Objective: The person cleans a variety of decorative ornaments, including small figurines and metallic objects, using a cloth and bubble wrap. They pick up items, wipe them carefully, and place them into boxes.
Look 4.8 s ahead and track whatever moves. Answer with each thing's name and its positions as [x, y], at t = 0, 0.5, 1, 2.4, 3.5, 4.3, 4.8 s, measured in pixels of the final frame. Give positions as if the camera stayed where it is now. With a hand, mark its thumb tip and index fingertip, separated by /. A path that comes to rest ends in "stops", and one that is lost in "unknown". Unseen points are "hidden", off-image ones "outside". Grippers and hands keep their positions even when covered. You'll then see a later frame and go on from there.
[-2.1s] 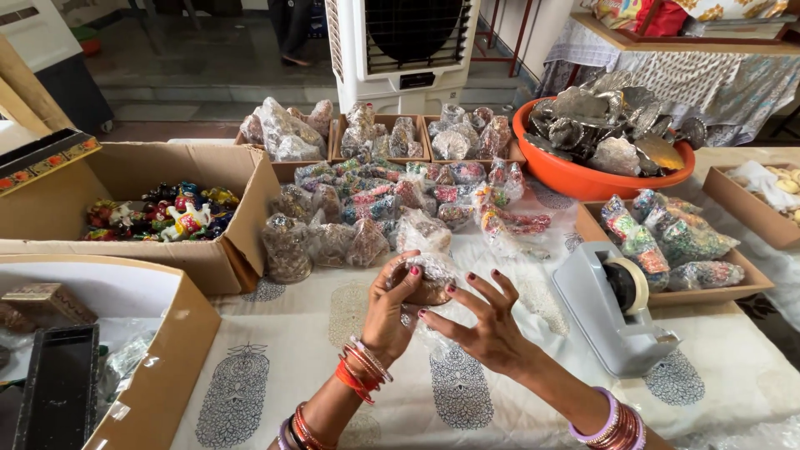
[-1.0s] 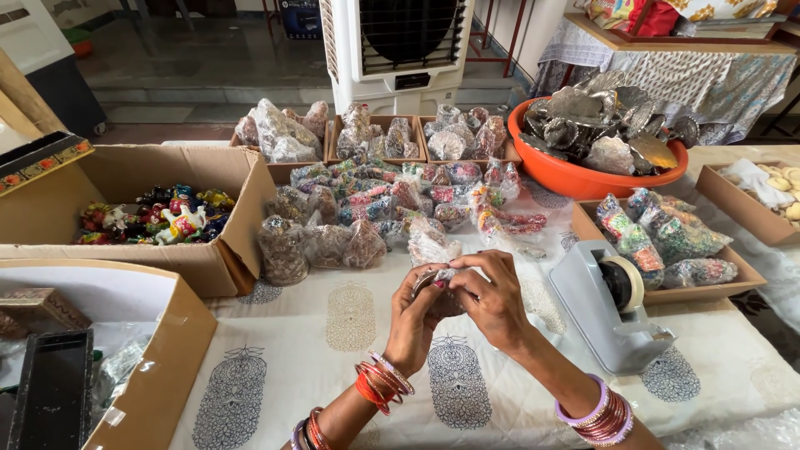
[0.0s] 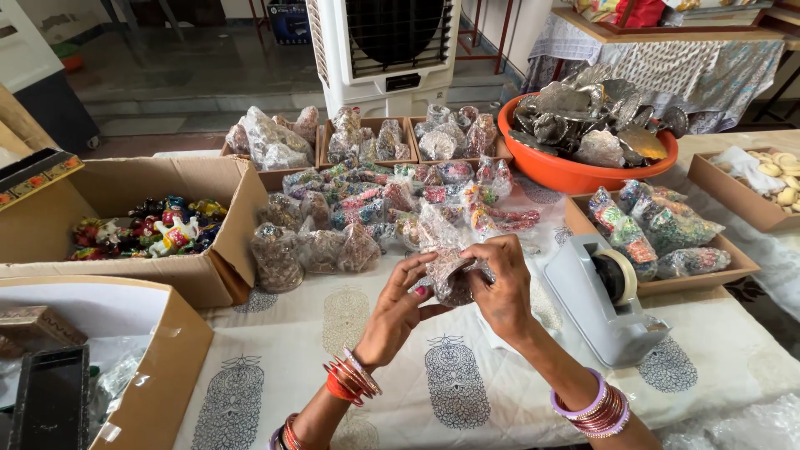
plastic-wrapped glittery figurine: [446, 260] [436, 250] [425, 251] [407, 273] stops
left hand: [421, 301]/[433, 255] [447, 295]/[450, 248] [448, 287]/[440, 258] [398, 265]/[394, 256] [408, 267]/[404, 255] [407, 271]/[401, 255] [412, 276]/[412, 260]
right hand: [472, 268]/[468, 251] [463, 277]/[456, 264] [454, 273]/[443, 252] [488, 233]/[474, 218] [428, 278]/[422, 270] [426, 275]/[421, 256] [428, 280]/[413, 266]

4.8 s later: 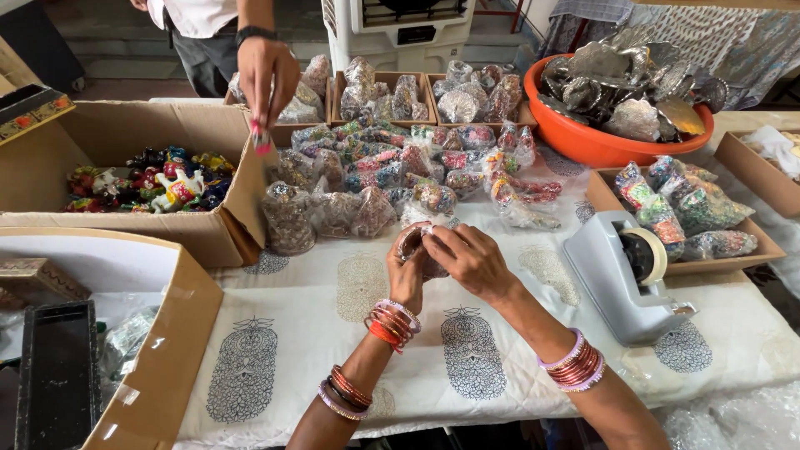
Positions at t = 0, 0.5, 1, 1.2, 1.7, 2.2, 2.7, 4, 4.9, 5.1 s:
plastic-wrapped glittery figurine: [419, 238] [432, 245] [437, 244] [431, 246] [431, 245] [431, 247] [436, 232] stops
left hand: [424, 244]/[425, 227] [424, 243]/[431, 228] [421, 239]/[426, 232] [415, 236]/[423, 228] [436, 246]/[436, 233] [432, 249]/[429, 236] [445, 267]/[448, 242] [448, 280]/[466, 250] [440, 278]/[457, 238] [445, 274]/[455, 238]
right hand: [442, 249]/[428, 234] [440, 268]/[441, 238] [438, 277]/[435, 244] [457, 266]/[452, 239] [449, 259]/[452, 238] [445, 264]/[450, 233] [462, 266]/[472, 254] [465, 291]/[465, 278] [474, 276]/[465, 272] [470, 279]/[462, 272]

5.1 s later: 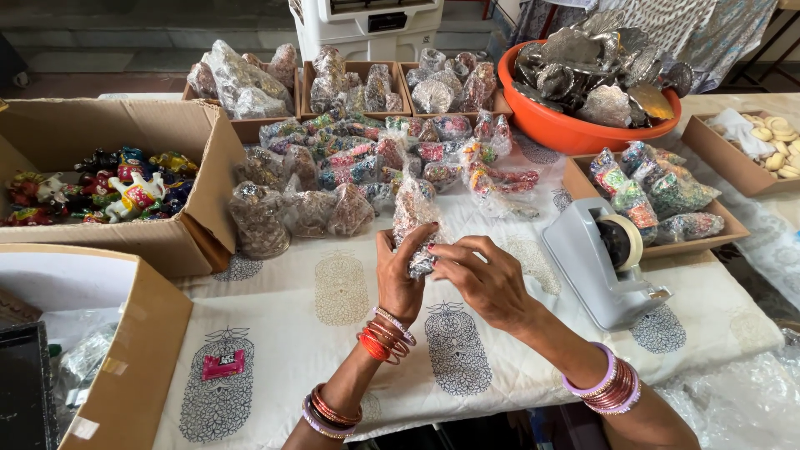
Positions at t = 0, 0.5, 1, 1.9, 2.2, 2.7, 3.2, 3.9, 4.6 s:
plastic-wrapped glittery figurine: [415, 225] [418, 228] [423, 236] [433, 251] [429, 244] [426, 236] [406, 233] [393, 225] [374, 220]
left hand: [424, 264]/[433, 227] [430, 264]/[433, 226] [436, 259]/[431, 228] [427, 250]/[440, 226] [421, 240]/[428, 221] [426, 245]/[425, 221] [413, 243]/[405, 223] [407, 243]/[401, 219] [385, 229]/[375, 210]
right hand: [449, 268]/[440, 261] [442, 269]/[431, 261] [440, 261]/[428, 250] [454, 264]/[438, 251] [456, 254]/[445, 224] [451, 250]/[443, 239] [425, 247]/[418, 219] [417, 243]/[420, 222] [393, 234]/[397, 207]

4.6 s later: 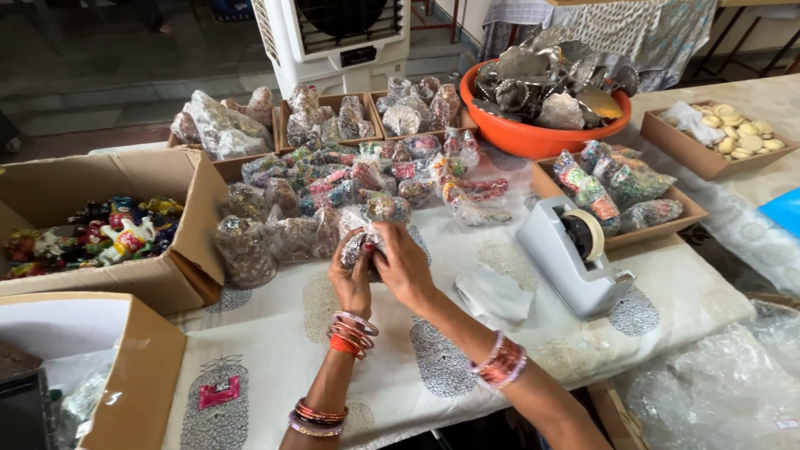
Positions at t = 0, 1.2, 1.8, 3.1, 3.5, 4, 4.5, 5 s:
plastic-wrapped glittery figurine: [359, 240] [388, 224] [416, 239] [410, 278] [414, 266] [411, 273] [419, 270] [421, 271]
left hand: [370, 248]/[359, 231] [388, 260]/[407, 239] [423, 301]/[436, 254] [392, 304]/[407, 257] [427, 297]/[389, 239] [425, 298]/[406, 247] [418, 280]/[411, 248] [405, 281]/[413, 248]
right hand: [377, 252]/[378, 226] [422, 245]/[403, 251] [441, 255]/[430, 255] [440, 303]/[436, 296] [440, 261]/[409, 259] [437, 276]/[423, 271] [441, 277]/[427, 272] [416, 296]/[423, 284]

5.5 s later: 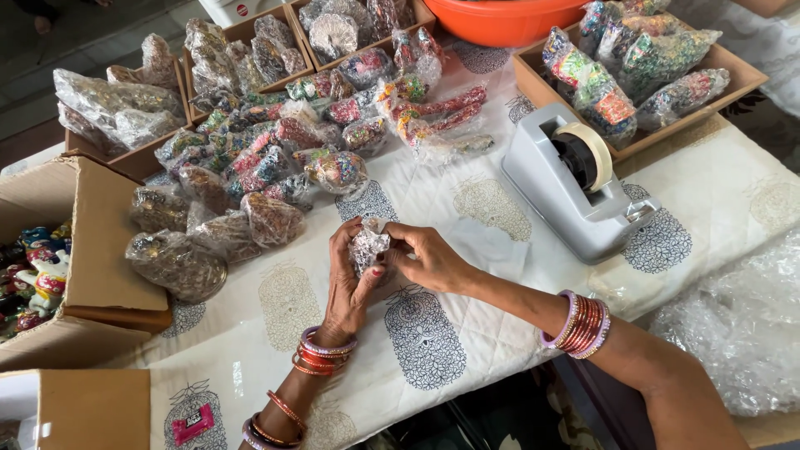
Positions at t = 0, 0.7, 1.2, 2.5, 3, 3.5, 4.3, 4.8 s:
left hand: [377, 270]/[358, 224] [380, 265]/[348, 228] [375, 264]/[346, 226] [379, 262]/[370, 238] stops
right hand: [389, 256]/[369, 225] [386, 233]/[380, 214] [375, 244]/[370, 231] [392, 239]/[392, 227] [393, 252]/[390, 241] [405, 260]/[379, 252] [531, 208]/[522, 176] [630, 203]/[616, 201]

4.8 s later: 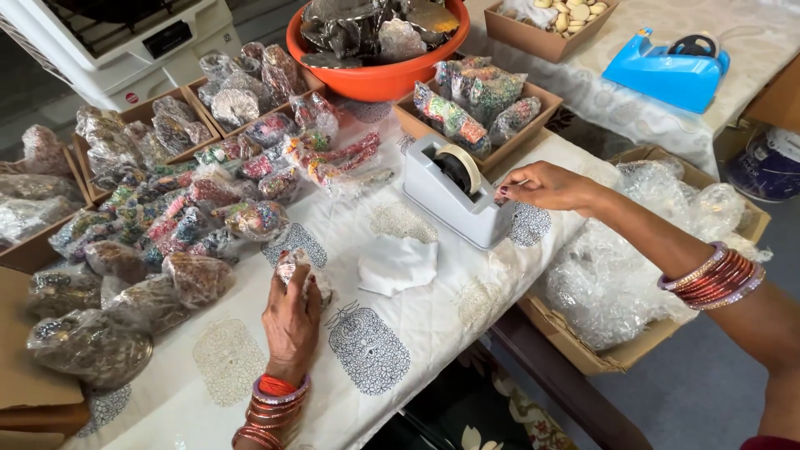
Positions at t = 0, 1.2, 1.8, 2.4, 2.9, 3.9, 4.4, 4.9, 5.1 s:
strip of clear tape: [495, 196] [507, 209] [497, 241] [334, 277] [311, 274] [307, 273] [310, 278] hidden hidden
left hand: [312, 284]/[303, 265] [311, 282]/[300, 264] [311, 281]/[301, 263] [312, 290]/[301, 265] [312, 288]/[291, 258] [316, 293]/[297, 275] [316, 292]/[303, 277] [316, 294]/[299, 279] [313, 294]/[293, 280]
right hand: [504, 195]/[497, 198] [517, 210]/[511, 214] [509, 225]/[507, 227] [343, 281]/[338, 280] [328, 278]/[320, 275] [312, 272]/[315, 275] [311, 279]/[332, 272] [313, 280]/[322, 263] [325, 260]/[326, 245]

